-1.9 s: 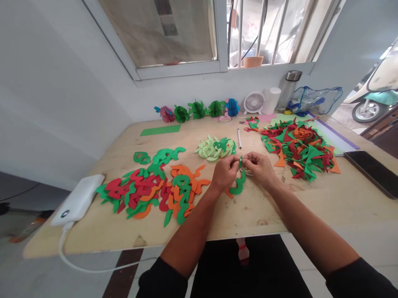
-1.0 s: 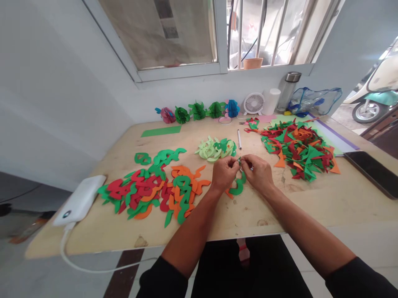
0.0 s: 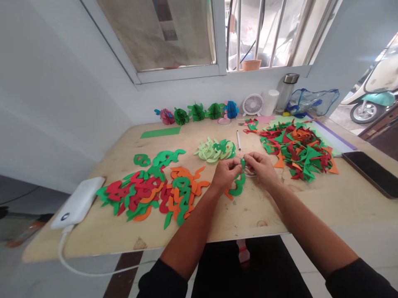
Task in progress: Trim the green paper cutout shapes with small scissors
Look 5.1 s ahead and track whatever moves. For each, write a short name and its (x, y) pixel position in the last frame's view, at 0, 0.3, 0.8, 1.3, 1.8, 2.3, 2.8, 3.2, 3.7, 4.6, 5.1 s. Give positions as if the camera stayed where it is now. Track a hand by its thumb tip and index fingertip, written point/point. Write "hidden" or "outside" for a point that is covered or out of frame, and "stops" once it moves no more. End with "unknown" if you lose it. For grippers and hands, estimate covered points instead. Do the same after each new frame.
green wavy paper cutout: (243, 166) (244, 165) (240, 161) (232, 158) (233, 159) (234, 160) stops
left hand: (244, 166)/(243, 170) (244, 166)/(244, 164) (241, 163)/(240, 160) (234, 158)/(231, 159) (235, 159)/(232, 160) stops
right hand: (244, 156)/(247, 164) (246, 155)/(250, 163) (245, 156)/(247, 164) (250, 160)/(247, 160) (250, 162)/(245, 162) (250, 158)/(246, 158) (249, 162)/(244, 161) stops

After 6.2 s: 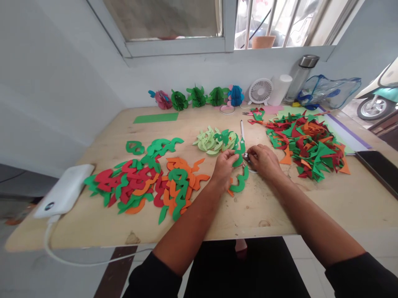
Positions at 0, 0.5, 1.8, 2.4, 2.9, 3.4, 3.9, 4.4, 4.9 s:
right hand: (251, 155)/(248, 156) (251, 155)/(248, 155) (249, 154)/(249, 156) (249, 154)/(249, 156) (250, 153)/(249, 156) (253, 147)/(254, 151) (246, 149)/(249, 153) (244, 154)/(246, 157) (246, 155)/(247, 157)

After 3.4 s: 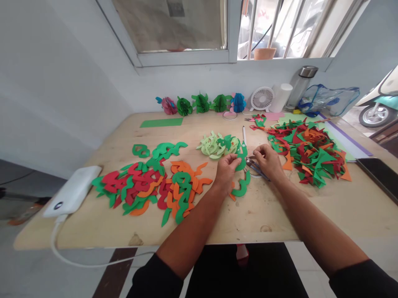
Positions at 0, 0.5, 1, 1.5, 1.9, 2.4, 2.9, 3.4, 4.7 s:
right hand: (254, 152)/(256, 156) (248, 154)/(250, 158) (246, 159)/(248, 162) (248, 159)/(248, 162) (248, 158)/(248, 162) (249, 156)/(248, 161) (247, 158)/(251, 162) (253, 157)/(252, 158) (252, 162)/(247, 161)

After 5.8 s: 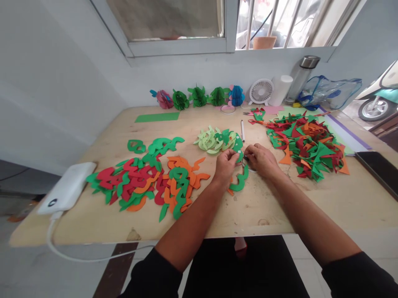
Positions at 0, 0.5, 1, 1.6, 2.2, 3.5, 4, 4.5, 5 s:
green wavy paper cutout: (239, 149) (240, 149) (241, 149) (234, 143) (239, 144) stops

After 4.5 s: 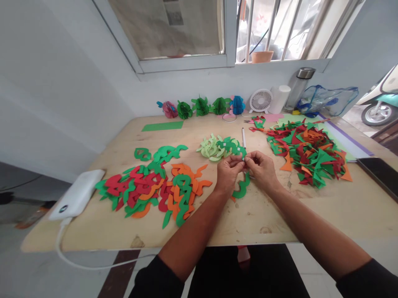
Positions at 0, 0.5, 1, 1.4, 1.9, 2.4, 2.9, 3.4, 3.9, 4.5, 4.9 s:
green wavy paper cutout: (238, 150) (237, 149) (237, 149) (237, 148) (237, 149) (238, 149) (239, 149) (239, 146) (239, 146) (228, 147) (237, 154)
left hand: (249, 161)/(243, 160) (248, 159)/(242, 159) (246, 158)/(242, 159) (246, 158)/(241, 158) (244, 158)/(241, 159) (246, 160)/(245, 160) (248, 161)/(246, 164) (244, 161)/(243, 164) (240, 156)/(238, 156) (238, 155)/(236, 154) (247, 161)/(246, 159)
right hand: (245, 159)/(246, 161) (245, 159)/(245, 161) (245, 159)/(245, 162) (246, 159)/(245, 162) (248, 157)/(247, 158) (248, 155)/(250, 161) (247, 156)/(248, 162) (246, 156)/(248, 163) (247, 158)/(249, 163) (241, 167)/(240, 168) (251, 155)/(249, 160)

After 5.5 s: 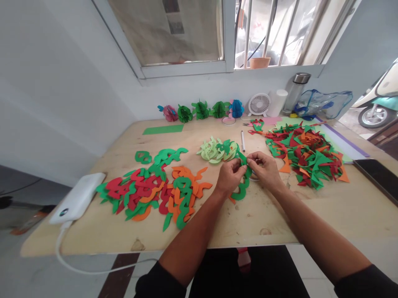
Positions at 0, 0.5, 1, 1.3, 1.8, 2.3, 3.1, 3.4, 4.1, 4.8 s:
green wavy paper cutout: (240, 157) (234, 156) (232, 158) (232, 157) (246, 178) (236, 175) (237, 161) (242, 168) (245, 176) (250, 177)
small blue-handled scissors: (251, 171) (251, 171) (251, 166) (257, 162) (264, 157) (264, 157) (260, 160) (259, 159) (264, 152) (266, 146)
thin white tape roll: (254, 171) (254, 171) (254, 171) (254, 171) (254, 171) (254, 171) (254, 171) (254, 171) (254, 171) (248, 155)
left hand: (247, 167)/(250, 165) (239, 159)/(238, 162) (233, 158)/(233, 160) (233, 158)/(233, 160) (251, 174)/(247, 178) (239, 171)/(236, 176) (241, 165)/(238, 158) (243, 168)/(242, 157) (248, 170)/(249, 168) (250, 172)/(256, 168)
right hand: (248, 161)/(247, 162) (251, 159)/(250, 162) (251, 170)/(250, 166) (253, 159)/(251, 159) (261, 151)/(257, 152) (260, 151)/(257, 152) (259, 164)/(259, 163) (262, 164)/(261, 162) (265, 160)/(263, 158) (260, 152)/(261, 156)

